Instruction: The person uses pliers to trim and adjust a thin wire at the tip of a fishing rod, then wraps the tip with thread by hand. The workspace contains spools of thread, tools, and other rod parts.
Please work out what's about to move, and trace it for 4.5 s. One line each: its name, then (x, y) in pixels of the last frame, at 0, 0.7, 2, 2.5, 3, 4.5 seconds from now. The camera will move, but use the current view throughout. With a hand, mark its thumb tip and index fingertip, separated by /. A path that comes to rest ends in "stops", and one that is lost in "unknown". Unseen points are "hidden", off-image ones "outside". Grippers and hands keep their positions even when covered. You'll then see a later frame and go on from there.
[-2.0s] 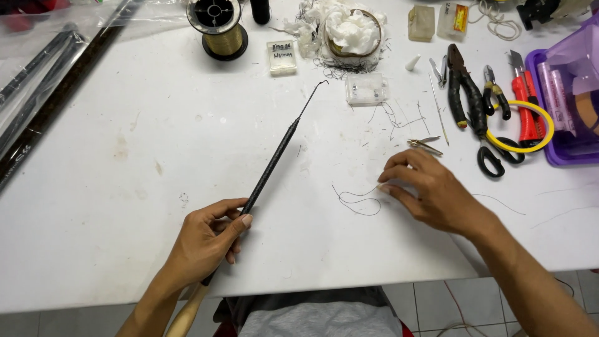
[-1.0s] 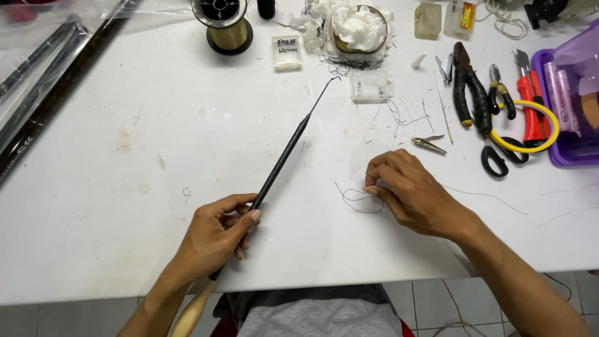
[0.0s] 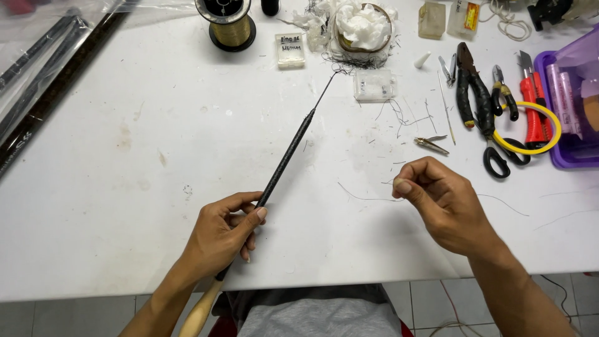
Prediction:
black fishing rod with wooden handle: (263, 199) (278, 199) (289, 201) (302, 206) (285, 202) (304, 235)
length of thin black thread: (393, 198) (406, 188) (386, 172) (382, 193) (379, 181) (383, 188)
left hand: (264, 213)/(267, 198) (278, 210)/(281, 202) (311, 212)/(308, 229) (321, 216)/(318, 231) (301, 218)/(292, 233) (305, 253)/(288, 259)
right hand: (401, 184)/(399, 188) (418, 163)/(420, 156) (413, 191)/(409, 177) (341, 228)/(318, 198) (347, 206)/(342, 212) (372, 132)/(360, 134)

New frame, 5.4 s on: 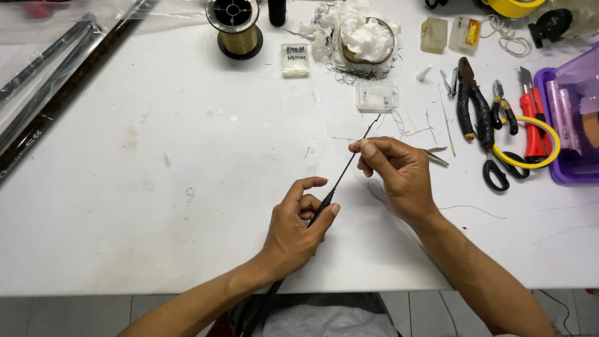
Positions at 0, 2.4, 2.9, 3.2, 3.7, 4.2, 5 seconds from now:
black fishing rod with wooden handle: (298, 248) (275, 253) (276, 254) (276, 253) (278, 257) (276, 269) (276, 272)
length of thin black thread: (379, 197) hidden hidden hidden (360, 240) (362, 246) (359, 245)
left hand: (334, 206)/(326, 186) (321, 174)/(327, 171) (317, 171)/(322, 173) (318, 170)/(329, 162) (320, 177)/(328, 176) (330, 183)/(335, 179) (332, 194)/(326, 165)

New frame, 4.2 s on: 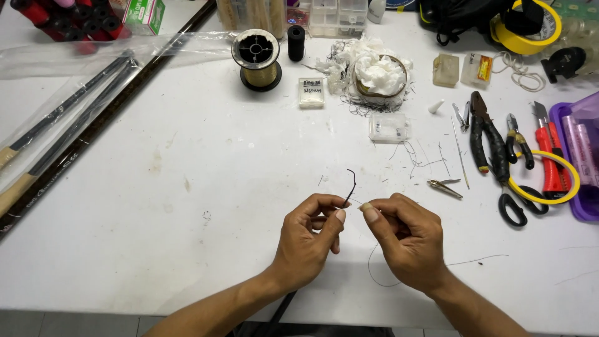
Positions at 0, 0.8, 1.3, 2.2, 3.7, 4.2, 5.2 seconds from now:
black fishing rod with wooden handle: (288, 299) (289, 302) (289, 303) (291, 299) (298, 306) (294, 315) (290, 314)
left hand: (343, 213)/(349, 209) (345, 225)/(340, 196) (346, 225)/(349, 202) (344, 219)/(355, 201) (357, 230)/(364, 215) (357, 213)/(360, 223) (354, 212)/(355, 217)
right hand: (368, 212)/(364, 216) (365, 216)/(362, 218) (363, 217)/(362, 217) (363, 224)/(366, 181) (371, 213)/(372, 215) (369, 214)/(370, 217) (372, 220)/(368, 218)

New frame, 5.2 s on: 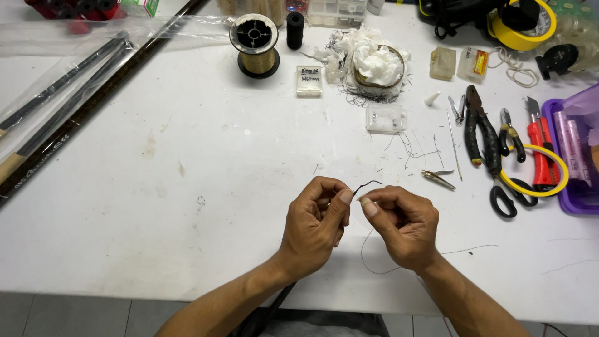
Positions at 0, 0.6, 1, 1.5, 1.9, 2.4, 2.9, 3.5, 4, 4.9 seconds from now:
left hand: (349, 194)/(350, 200) (347, 192)/(349, 199) (349, 192)/(349, 199) (352, 194)/(352, 200) (347, 192)/(348, 199) (345, 192)/(351, 198) (346, 196)/(347, 189) (359, 215)/(354, 192) (353, 207)/(358, 191) (347, 204)/(354, 189)

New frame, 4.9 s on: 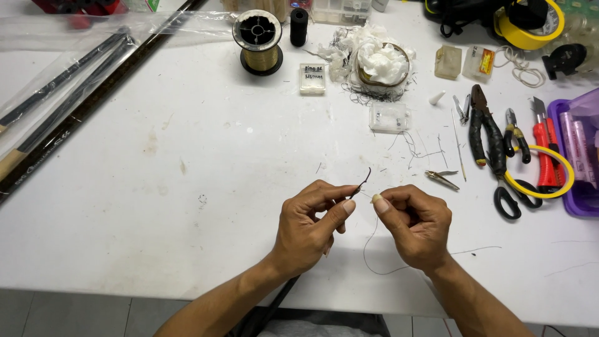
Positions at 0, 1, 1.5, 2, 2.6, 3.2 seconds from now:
left hand: (351, 204)/(358, 189) (348, 200)/(358, 197) (347, 202)/(359, 200) stops

